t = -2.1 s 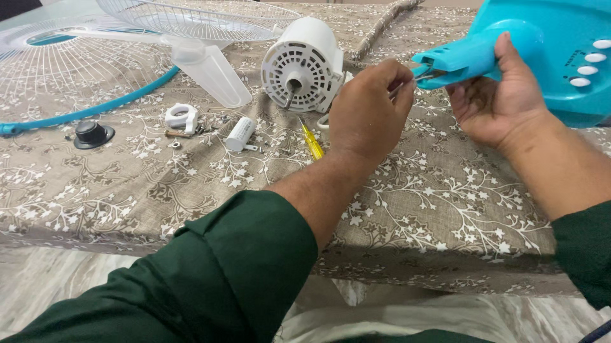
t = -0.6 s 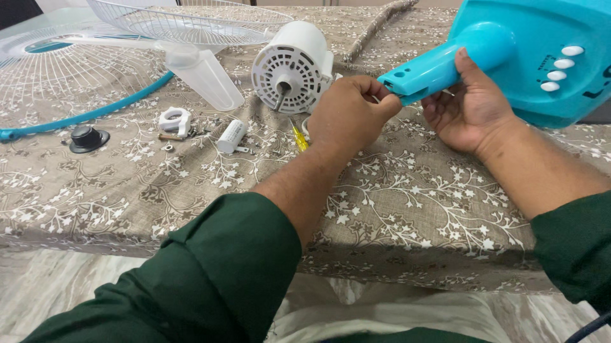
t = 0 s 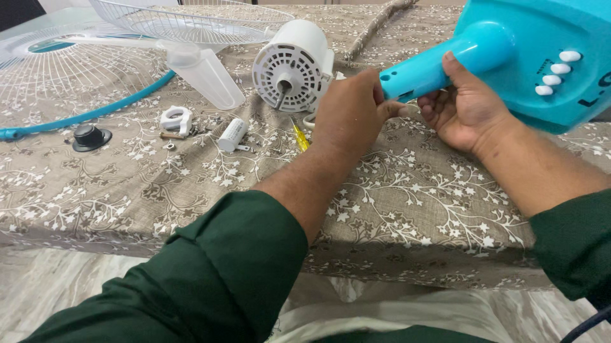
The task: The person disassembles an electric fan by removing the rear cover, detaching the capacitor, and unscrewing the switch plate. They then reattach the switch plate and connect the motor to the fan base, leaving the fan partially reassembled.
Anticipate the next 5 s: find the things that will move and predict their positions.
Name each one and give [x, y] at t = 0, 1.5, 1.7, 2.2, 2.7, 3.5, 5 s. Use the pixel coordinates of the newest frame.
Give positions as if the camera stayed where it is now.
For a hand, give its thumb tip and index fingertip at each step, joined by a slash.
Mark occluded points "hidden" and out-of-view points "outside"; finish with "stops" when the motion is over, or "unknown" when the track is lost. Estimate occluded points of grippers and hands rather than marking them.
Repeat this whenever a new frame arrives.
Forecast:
turquoise fan base: [514, 57] [514, 62] [516, 63] [528, 59] [538, 59] [555, 59] [543, 70]
white motor cable: [309, 120] [307, 124] [388, 105] [394, 106] [391, 110] [390, 107] [380, 97]
left hand: [403, 106]/[376, 100] [409, 114]/[343, 69] [421, 115]/[352, 35] [377, 115]/[371, 22] [365, 129]/[373, 121] [362, 129]/[364, 117] [379, 87]/[375, 97]
right hand: [451, 52]/[435, 74] [439, 65]/[431, 83] [441, 65]/[430, 81] [447, 62]/[439, 79] [456, 61]/[447, 78] [466, 60]/[458, 75] [434, 68]/[431, 80]

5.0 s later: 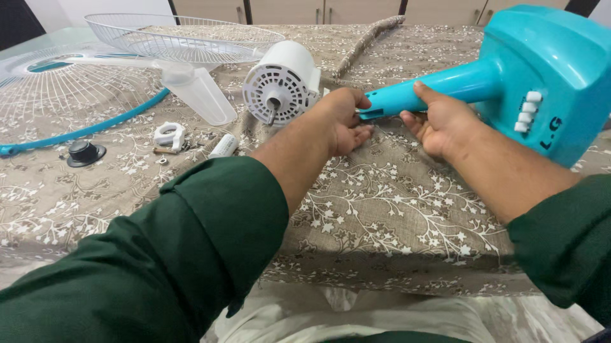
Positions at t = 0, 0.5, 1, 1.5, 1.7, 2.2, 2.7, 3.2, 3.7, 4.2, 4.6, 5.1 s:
turquoise fan base: [520, 84] [505, 79] [496, 80] [487, 77] [481, 75] [481, 74] [485, 80] [481, 79] [477, 80] [479, 77] [478, 82] [483, 80]
white motor cable: [364, 112] [315, 95] stops
left hand: [367, 102]/[364, 111] [317, 94]/[286, 44] [304, 83]/[266, 46] [299, 78]/[264, 48] [299, 76]/[261, 47] [311, 86]/[261, 46] [315, 98]/[271, 49] [308, 93]/[265, 50] [300, 94]/[261, 49] [303, 94]/[262, 50] [309, 95]/[262, 49] [243, 55]/[245, 63]
right hand: [419, 83]/[417, 94] [413, 76]/[410, 89] [410, 66]/[405, 80] [403, 56]/[395, 74] [405, 52]/[399, 70] [406, 47]/[399, 68] [412, 61]/[405, 71] [411, 58]/[402, 69] [416, 56]/[401, 70] [413, 53]/[403, 71] [410, 59]/[401, 77] [419, 57]/[400, 78]

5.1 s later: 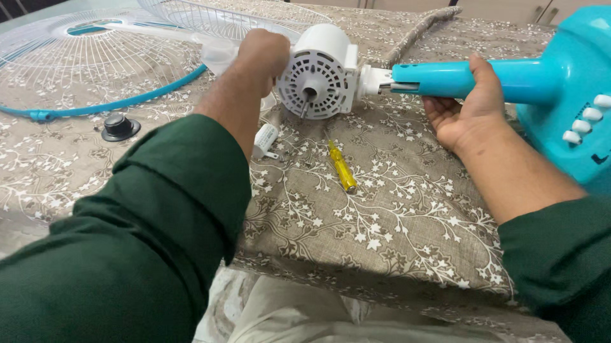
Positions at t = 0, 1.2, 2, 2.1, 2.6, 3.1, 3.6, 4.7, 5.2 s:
turquoise fan base: [559, 86] [545, 81] [559, 84] [570, 84] outside [588, 84] [588, 84] [502, 76] [483, 82]
white fan motor: [320, 72] [316, 74] [332, 71] [342, 63] [368, 43] [375, 43] [360, 45] stops
white motor cable: [403, 87] [403, 87] [403, 87] [403, 87] [403, 87] [403, 87] [403, 87] [403, 87] [546, 108]
left hand: [286, 40]/[286, 48] [289, 32]/[288, 55] [347, 57]/[319, 62] [355, 46]/[328, 50] [378, 22]/[364, 26] [368, 33]/[353, 19] [440, 84]/[436, 81] [449, 104]/[444, 56] [415, 94]/[395, 63]
right hand: [479, 55]/[452, 76] [467, 51]/[436, 73] [524, 53]/[487, 65] [538, 50]/[498, 64] [560, 50]/[538, 74] [443, 74]/[442, 84] [571, 4]/[576, 13] [496, 77]/[478, 92] [570, 84]/[587, 87]

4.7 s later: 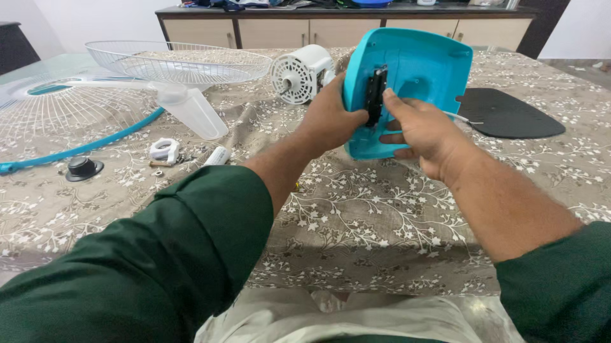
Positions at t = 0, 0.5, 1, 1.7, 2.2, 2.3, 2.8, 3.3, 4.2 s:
turquoise fan base: [406, 91] [391, 96] [393, 91] stops
white cylindrical capacitor: [217, 157] [217, 157] [217, 157] [175, 173] [162, 158] [159, 156] [146, 136] [331, 101] [412, 102]
white motor cable: [458, 117] [418, 111] [400, 120] [400, 120] [400, 120] [400, 120] [400, 120] [400, 120] hidden
left hand: [363, 116]/[354, 79] [332, 111]/[317, 88] [194, 124]/[189, 127] [200, 181]/[193, 160] [181, 158]/[177, 147] [173, 151]/[175, 143] [158, 135]/[158, 124] [335, 112]/[332, 99] [389, 96]/[402, 107]
right hand: [388, 92]/[386, 105] [444, 93]/[456, 94] [289, 194]/[297, 179] [230, 192]/[236, 175] [253, 183]/[254, 179] [251, 182]/[253, 177] [254, 150]/[256, 141] [410, 89]/[411, 89] [434, 90]/[426, 106]

